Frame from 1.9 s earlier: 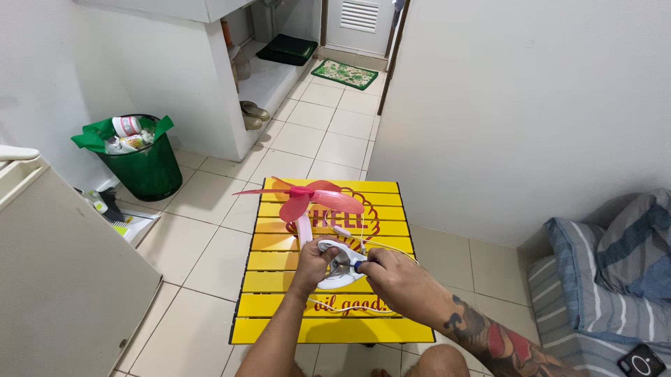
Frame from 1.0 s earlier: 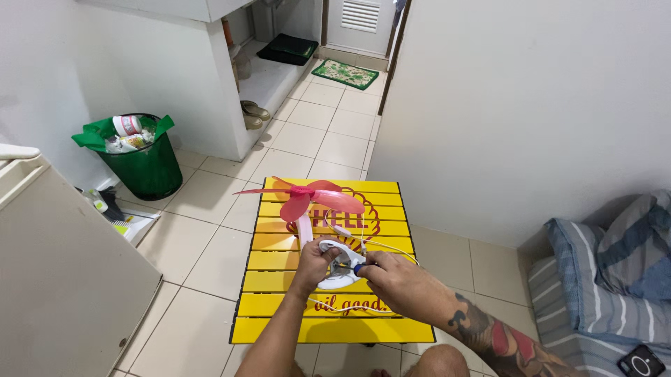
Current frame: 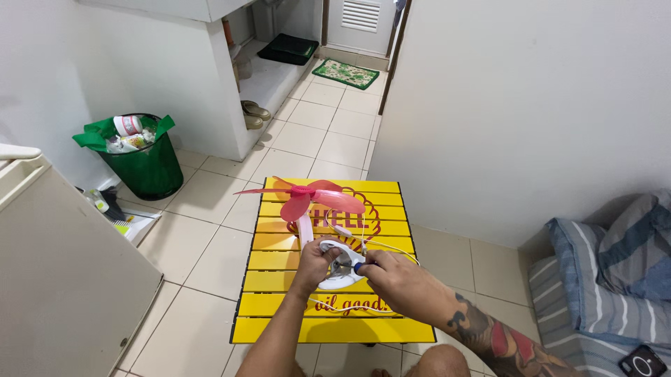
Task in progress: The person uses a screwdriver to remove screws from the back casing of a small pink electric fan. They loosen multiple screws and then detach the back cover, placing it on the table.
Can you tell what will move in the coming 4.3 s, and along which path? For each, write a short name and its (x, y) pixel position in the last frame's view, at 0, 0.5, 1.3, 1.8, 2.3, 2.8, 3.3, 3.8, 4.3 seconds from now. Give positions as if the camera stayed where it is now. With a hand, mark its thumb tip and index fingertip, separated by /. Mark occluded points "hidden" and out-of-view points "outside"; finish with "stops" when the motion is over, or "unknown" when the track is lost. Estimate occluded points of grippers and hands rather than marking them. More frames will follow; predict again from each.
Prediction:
blue-handled screwdriver: (358, 268) (359, 270) (359, 267) (360, 270) (360, 271) (372, 264) (380, 243) (363, 263) (352, 265)
left hand: (341, 249)/(343, 246) (340, 249)/(343, 245) (341, 249)/(343, 245) (342, 250)/(344, 247) (341, 250)/(343, 247) (338, 247)/(339, 243) (332, 245)/(325, 245) (333, 251)/(324, 254) (333, 252)/(325, 254)
right hand: (372, 284)/(364, 271) (373, 285)/(366, 271) (374, 282)/(366, 269) (374, 285)/(366, 272) (373, 288)/(367, 273) (385, 275)/(378, 265) (392, 257)/(391, 244) (372, 273)/(367, 262) (365, 276)/(357, 267)

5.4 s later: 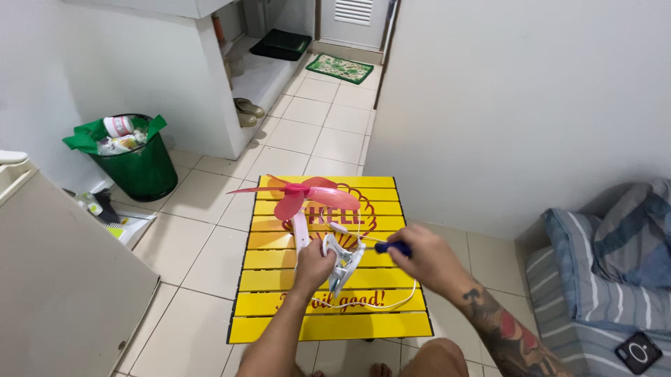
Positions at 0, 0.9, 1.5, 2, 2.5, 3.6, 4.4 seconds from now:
white plastic fan clip base: (343, 262) (353, 253) (350, 253) (347, 249) (350, 241) (381, 220) (381, 220)
blue-handled screwdriver: (381, 247) (375, 242) (376, 238) (380, 243) (377, 246) (383, 237) (350, 263)
left hand: (331, 249)/(325, 252) (340, 247)/(336, 241) (335, 245)/(336, 244) (331, 243)/(335, 248) (333, 238)/(341, 241) (332, 234)/(331, 230) (294, 232)/(298, 240)
right hand: (392, 251)/(395, 243) (360, 256)/(369, 255) (364, 249)/(375, 244) (364, 255)/(372, 254) (362, 256)/(374, 253) (370, 247)/(378, 245) (355, 281)/(357, 261)

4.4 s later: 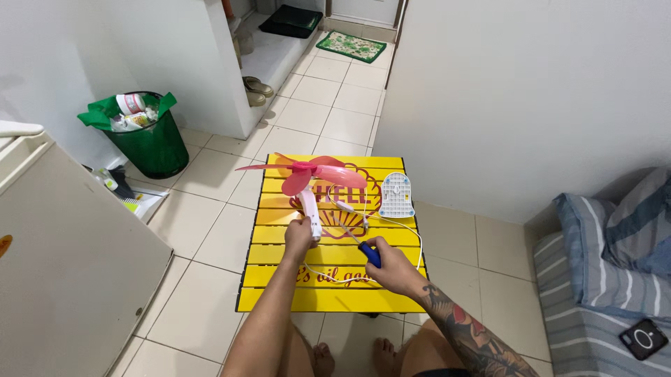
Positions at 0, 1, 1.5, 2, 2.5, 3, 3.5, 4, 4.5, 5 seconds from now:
small pink electric fan: (303, 183) (316, 188) stops
blue-handled screwdriver: (364, 247) (349, 251) (343, 248) (344, 247) (346, 247) stops
left hand: (308, 216)/(312, 224) (290, 213)/(303, 217) (289, 217)/(299, 222) stops
right hand: (368, 265)/(371, 246) (357, 265)/(359, 247) (352, 256)/(350, 246) (353, 257)/(351, 244) (356, 259)/(353, 245) (356, 262)/(352, 245) (358, 265)/(354, 245) (360, 263)/(354, 243) stops

